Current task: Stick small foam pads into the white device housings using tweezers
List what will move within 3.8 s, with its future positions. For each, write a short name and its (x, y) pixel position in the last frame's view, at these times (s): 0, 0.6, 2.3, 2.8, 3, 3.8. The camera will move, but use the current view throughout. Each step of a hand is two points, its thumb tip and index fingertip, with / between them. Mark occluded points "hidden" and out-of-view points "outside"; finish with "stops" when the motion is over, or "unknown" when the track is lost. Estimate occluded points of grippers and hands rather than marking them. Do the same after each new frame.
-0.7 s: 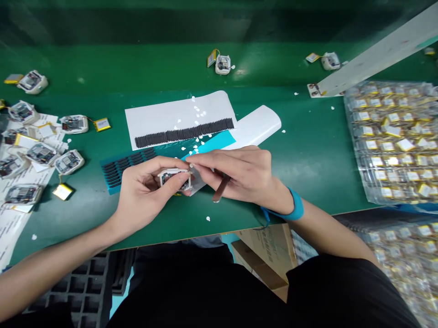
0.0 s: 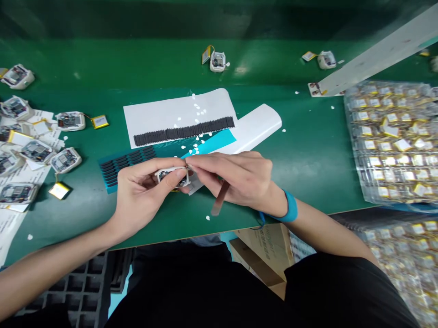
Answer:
metal tweezers: (222, 194) (210, 193) (214, 157) (242, 139) (240, 145) (238, 148)
white device housing with battery: (172, 177) (173, 173) (170, 197) (177, 177) (189, 174) (185, 174)
left hand: (193, 169)/(193, 165) (191, 167)/(181, 161) (187, 201)/(192, 196) (192, 179)/(194, 170) (200, 188)/(203, 162) (191, 178)/(201, 163)
right hand: (198, 168)/(192, 165) (206, 166)/(188, 164) (196, 156)/(198, 178) (233, 119)/(217, 150) (227, 131)/(213, 161) (215, 144)/(209, 166)

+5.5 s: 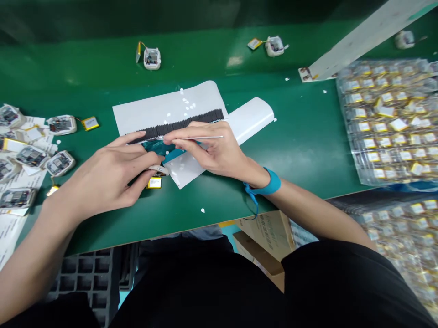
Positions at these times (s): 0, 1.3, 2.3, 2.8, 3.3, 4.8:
metal tweezers: (190, 138) (183, 168) (201, 157) (197, 139) (204, 120) (157, 150)
white device housing with battery: hidden (142, 143) (122, 120) outside stops
white device housing with battery: (152, 58) (152, 58) (152, 58) (152, 58) (152, 58) (104, 141)
right hand: (179, 145)/(165, 144) (187, 168)/(166, 165) (189, 155)/(169, 147) (190, 139)/(171, 131) (187, 116)/(184, 96) (130, 143)/(133, 132)

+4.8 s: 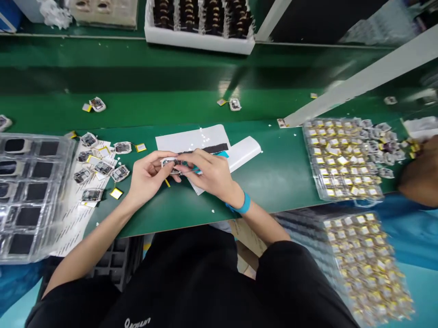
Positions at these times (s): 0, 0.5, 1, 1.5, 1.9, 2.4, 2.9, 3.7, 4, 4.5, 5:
metal tweezers: (194, 170) (193, 189) (197, 183) (193, 187) (191, 183) (188, 188) (190, 161) (193, 154) (242, 171) (220, 181) (227, 173)
white device housing with battery: (170, 165) (172, 171) (172, 171) (173, 175) (174, 173) (174, 173) (178, 170) (180, 174) (193, 193) (195, 197) (197, 198)
left hand: (185, 161)/(182, 156) (178, 170)/(183, 164) (184, 170)/(183, 167) (187, 172)/(185, 173) (187, 170)/(181, 169) (181, 171)/(177, 173) (182, 174)/(175, 173) (187, 178)/(184, 174) (196, 197)/(203, 196) (197, 197)/(201, 195) (198, 199)/(204, 199)
right hand: (180, 166)/(179, 158) (182, 172)/(182, 170) (185, 170)/(184, 171) (193, 169)/(185, 169) (197, 166)/(183, 167) (189, 173)/(180, 170) (178, 167)/(185, 172) (191, 159)/(192, 171) (244, 159)/(225, 176) (218, 177)/(209, 188) (228, 169)/(218, 183)

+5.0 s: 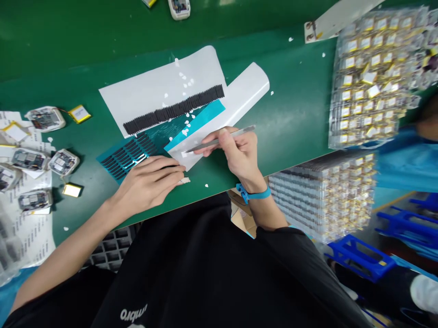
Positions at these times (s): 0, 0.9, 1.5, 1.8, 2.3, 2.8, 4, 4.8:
metal tweezers: (219, 139) (201, 148) (201, 146) (204, 154) (173, 127) (191, 135) (213, 114) (205, 154)
white device housing with battery: (181, 180) (157, 163) (157, 161) (161, 166) (150, 180) (163, 171) (81, 102) (138, 122)
left hand: (184, 178)/(192, 176) (177, 174)/(181, 144) (175, 170)/(180, 144) (170, 165)/(180, 151) (153, 179)/(163, 175) (164, 169)/(172, 167) (97, 107)/(110, 127) (147, 121)/(138, 128)
right hand: (221, 133)/(207, 153) (193, 144)/(187, 153) (191, 145)/(184, 152) (199, 150)/(187, 152) (168, 136)/(160, 139) (188, 141)/(181, 143) (204, 121)/(195, 111) (193, 153)/(183, 156)

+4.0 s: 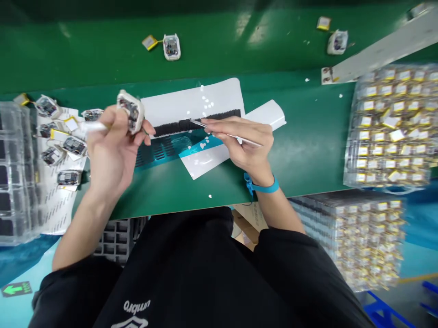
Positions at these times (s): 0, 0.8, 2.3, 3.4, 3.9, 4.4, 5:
metal tweezers: (226, 133) (214, 165) (202, 169) (203, 161) (219, 157) (205, 165) (210, 165)
white device housing with battery: (130, 111) (165, 130) (169, 131) hidden (80, 69) stops
white device housing with battery: (171, 46) (171, 46) (171, 46) (171, 46) (181, 127) (188, 143) (185, 147)
left hand: (139, 116)/(145, 131) (171, 130)/(163, 134) (178, 132)/(165, 142) (130, 61)/(118, 20) (184, 118)/(178, 104) (202, 140)/(193, 138) (196, 147)/(188, 144)
right hand: (218, 137)/(211, 129) (204, 163)/(194, 163) (194, 166)/(187, 164) (197, 160)/(192, 152) (209, 150)/(208, 152) (195, 150)/(195, 144) (202, 152)/(196, 148)

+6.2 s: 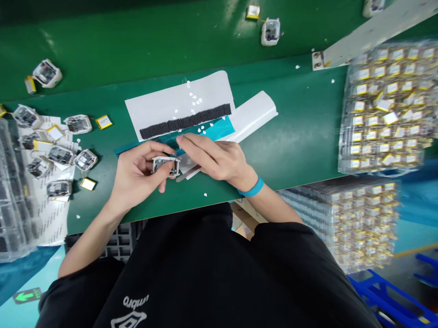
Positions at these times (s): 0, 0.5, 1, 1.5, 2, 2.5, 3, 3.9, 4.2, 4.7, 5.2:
metal tweezers: (191, 171) (194, 177) (196, 170) (200, 143) (214, 156) (211, 161) (215, 155) (217, 149) (217, 151) (217, 150) (188, 134)
white device housing with battery: (166, 166) (173, 162) (176, 161) (177, 168) (181, 191) (182, 193) (184, 193) (187, 171) (188, 172) (189, 171) (158, 170)
left hand: (182, 163)/(179, 158) (184, 160)/(176, 155) (184, 157)/(172, 162) (186, 169)/(171, 166) (185, 187)/(185, 195) (186, 190)/(187, 198) (186, 191)/(189, 197) (198, 181)/(198, 157) (197, 183)/(198, 157) (196, 180)/(199, 158) (162, 172)/(168, 166)
right hand: (194, 152)/(180, 145) (193, 158)/(180, 149) (196, 154)/(175, 148) (182, 158)/(179, 162) (203, 153)/(201, 169) (200, 164)/(201, 177) (203, 158)/(200, 169) (204, 156)/(203, 161) (205, 154)/(204, 160) (204, 155)/(202, 161) (179, 141)/(171, 142)

